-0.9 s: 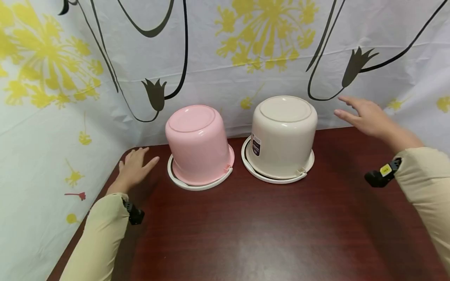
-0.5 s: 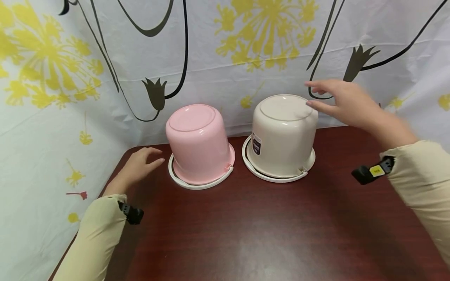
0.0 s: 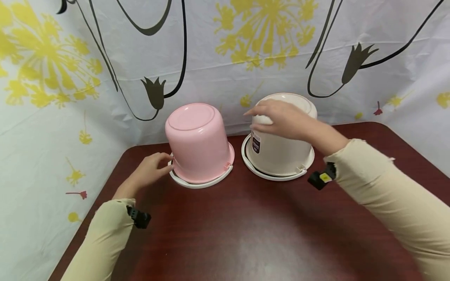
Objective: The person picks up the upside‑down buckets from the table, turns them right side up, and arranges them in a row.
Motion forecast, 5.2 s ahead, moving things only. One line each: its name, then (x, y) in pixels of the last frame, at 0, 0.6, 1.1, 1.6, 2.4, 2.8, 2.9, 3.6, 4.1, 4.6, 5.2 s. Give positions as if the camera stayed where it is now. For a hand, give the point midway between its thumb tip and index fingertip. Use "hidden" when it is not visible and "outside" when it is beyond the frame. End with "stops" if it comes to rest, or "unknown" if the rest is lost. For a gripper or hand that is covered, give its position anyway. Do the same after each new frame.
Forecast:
pink plastic bucket: (198, 144) (198, 144) (198, 144) (198, 145) (198, 145) (198, 144) (198, 144) (195, 141) (193, 140) (191, 135) (189, 130)
left hand: (177, 162) (184, 172) (190, 177) (194, 183) (194, 184) (194, 184) (194, 184) (190, 180) (186, 179) (181, 172) (177, 167)
right hand: (253, 123) (235, 154) (236, 160) (238, 163) (236, 163) (236, 163) (236, 163) (235, 160) (232, 158) (231, 152) (233, 145)

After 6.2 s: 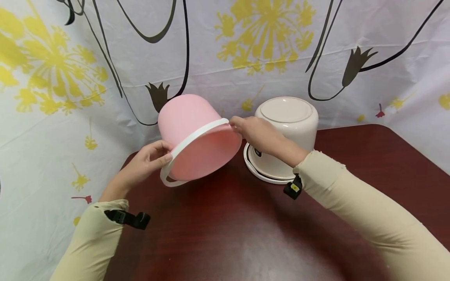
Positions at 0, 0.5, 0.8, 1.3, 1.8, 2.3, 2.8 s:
pink plastic bucket: (198, 139) (200, 145) (199, 147) (197, 147) (191, 145) (188, 139) (189, 137)
left hand: (178, 155) (177, 149) (174, 145) (162, 142) (150, 140) (142, 135) (145, 131)
right hand: (237, 129) (232, 119) (228, 117) (227, 113) (232, 117) (236, 123) (237, 119)

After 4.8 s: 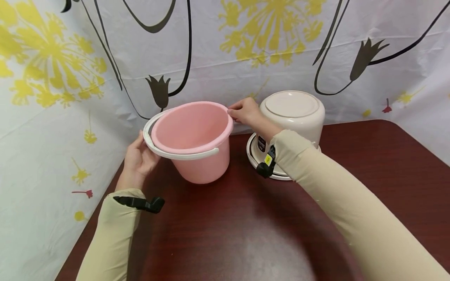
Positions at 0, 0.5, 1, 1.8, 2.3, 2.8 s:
left hand: (151, 127) (151, 129) (152, 132) (161, 146) (167, 151) (167, 153)

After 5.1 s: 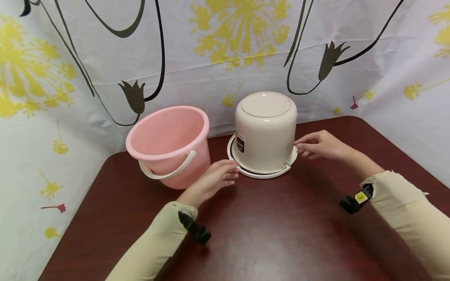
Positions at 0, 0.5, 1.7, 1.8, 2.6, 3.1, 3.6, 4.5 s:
cream plastic bucket with label: (264, 135) (264, 135) (263, 135) (263, 135) (263, 132) (263, 128) (265, 123) (268, 114)
left hand: (242, 165) (248, 164) (252, 174) (252, 174) (255, 171) (257, 166) (263, 159) (270, 146)
right hand: (300, 146) (302, 152) (300, 154) (300, 154) (301, 149) (302, 145) (307, 139) (321, 114)

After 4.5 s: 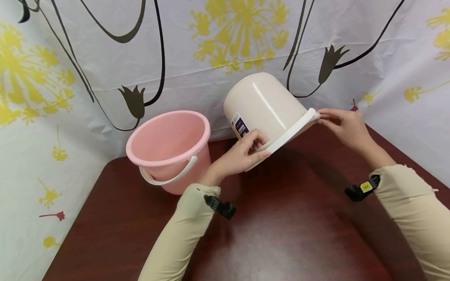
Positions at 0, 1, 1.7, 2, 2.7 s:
cream plastic bucket with label: (269, 119) (274, 126) (274, 126) (275, 127) (272, 121)
left hand: (272, 151) (258, 135) (238, 130) (237, 126) (232, 121)
right hand: (323, 117) (320, 96) (315, 100) (318, 106) (319, 113)

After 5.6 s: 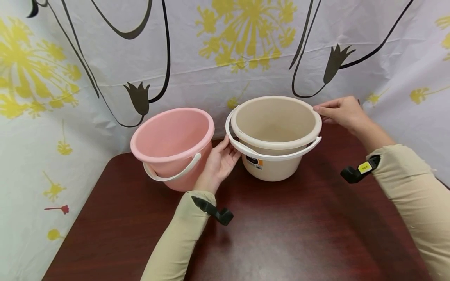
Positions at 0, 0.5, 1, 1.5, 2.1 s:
left hand: (234, 135) (236, 143) (240, 147) (238, 148) (232, 157)
right hand: (317, 110) (317, 109) (318, 109) (320, 107) (324, 118)

